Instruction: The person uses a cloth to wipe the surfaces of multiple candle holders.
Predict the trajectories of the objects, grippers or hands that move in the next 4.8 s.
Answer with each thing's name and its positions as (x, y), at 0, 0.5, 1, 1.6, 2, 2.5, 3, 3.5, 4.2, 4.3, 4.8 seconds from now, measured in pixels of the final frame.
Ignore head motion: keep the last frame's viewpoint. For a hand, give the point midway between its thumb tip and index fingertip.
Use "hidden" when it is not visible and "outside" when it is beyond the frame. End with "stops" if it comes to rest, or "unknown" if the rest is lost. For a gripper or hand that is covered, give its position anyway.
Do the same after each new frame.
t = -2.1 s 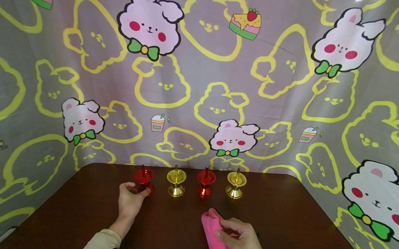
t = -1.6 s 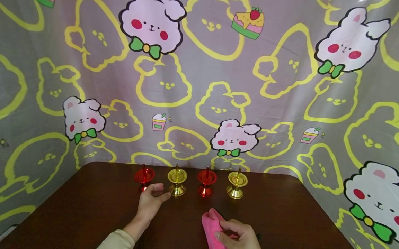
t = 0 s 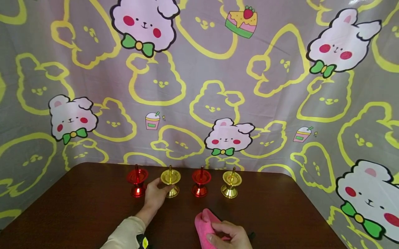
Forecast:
gold candle holder: (171, 183) (176, 192) (184, 223) (194, 236) (195, 237) (193, 234) (194, 237) (194, 237) (194, 234) stops
left hand: (170, 184) (176, 194) (184, 222) (192, 240) (192, 243) (193, 238) stops
right hand: (208, 232) (210, 227) (214, 220) (211, 216) (208, 222) (206, 227) (204, 236) (204, 238) (202, 236) stops

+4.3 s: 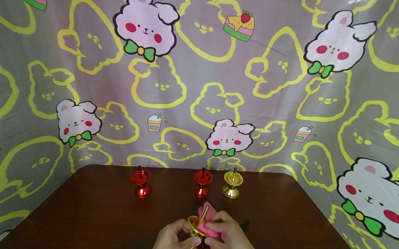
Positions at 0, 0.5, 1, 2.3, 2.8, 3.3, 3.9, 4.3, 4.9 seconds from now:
pink cloth: (208, 221) (210, 222) (210, 222) (213, 223) (212, 225) (215, 230) (214, 232) (214, 232) (212, 228)
left hand: (196, 238) (197, 237) (198, 237) (201, 237) (199, 238) (193, 228) (196, 236) stops

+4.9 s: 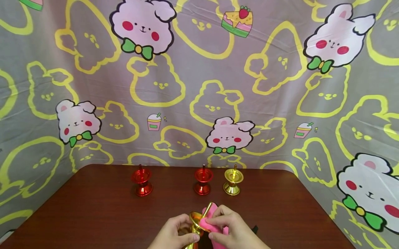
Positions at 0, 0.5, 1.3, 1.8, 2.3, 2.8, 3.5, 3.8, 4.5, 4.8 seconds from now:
gold candle holder: (196, 229) (195, 226) (194, 230) (195, 229) (195, 227) (195, 223) (198, 231) (196, 231) (193, 238) (192, 240)
pink cloth: (213, 225) (211, 223) (219, 234) (219, 232) (215, 231) (218, 230) (220, 235) (220, 235) (218, 240) (218, 243)
left hand: (198, 233) (199, 231) (195, 231) (199, 231) (199, 232) (198, 221) (197, 232) (197, 232) (196, 239) (195, 243)
right hand: (205, 231) (202, 230) (206, 226) (205, 230) (201, 231) (206, 225) (209, 224) (205, 229) (204, 232) (203, 235)

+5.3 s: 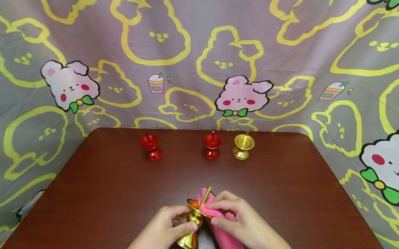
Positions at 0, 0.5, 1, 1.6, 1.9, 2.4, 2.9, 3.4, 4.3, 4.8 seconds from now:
gold candle holder: (195, 219) (197, 207) (200, 195) (207, 189) (205, 195) (204, 195) (202, 192) (197, 188) (198, 189) (195, 180)
pink cloth: (219, 222) (219, 219) (217, 211) (227, 201) (223, 200) (223, 202) (220, 203) (222, 201) (221, 204) (219, 196)
left hand: (197, 223) (201, 209) (202, 200) (208, 192) (209, 196) (209, 199) (205, 201) (201, 189) (202, 191) (196, 180)
right hand: (205, 217) (205, 206) (205, 195) (217, 183) (214, 184) (214, 190) (208, 193) (213, 186) (209, 190) (216, 177)

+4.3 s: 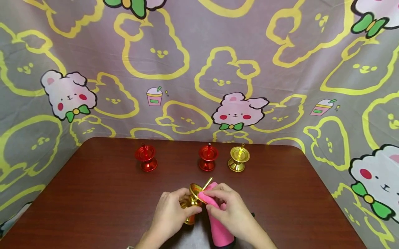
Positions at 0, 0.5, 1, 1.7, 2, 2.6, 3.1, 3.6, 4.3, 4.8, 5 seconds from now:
gold candle holder: (195, 201) (192, 191) (195, 196) (198, 196) (198, 196) (199, 192) (200, 200) stops
pink cloth: (218, 216) (215, 208) (214, 214) (212, 217) (211, 218) (213, 212) (216, 218) stops
left hand: (199, 203) (193, 192) (196, 195) (200, 196) (202, 196) (195, 192) (197, 201) (199, 200) (199, 196) (195, 197) (194, 198)
right hand: (205, 202) (213, 189) (206, 193) (204, 197) (205, 198) (209, 193) (207, 198) (206, 199) (205, 198) (208, 197) (208, 197)

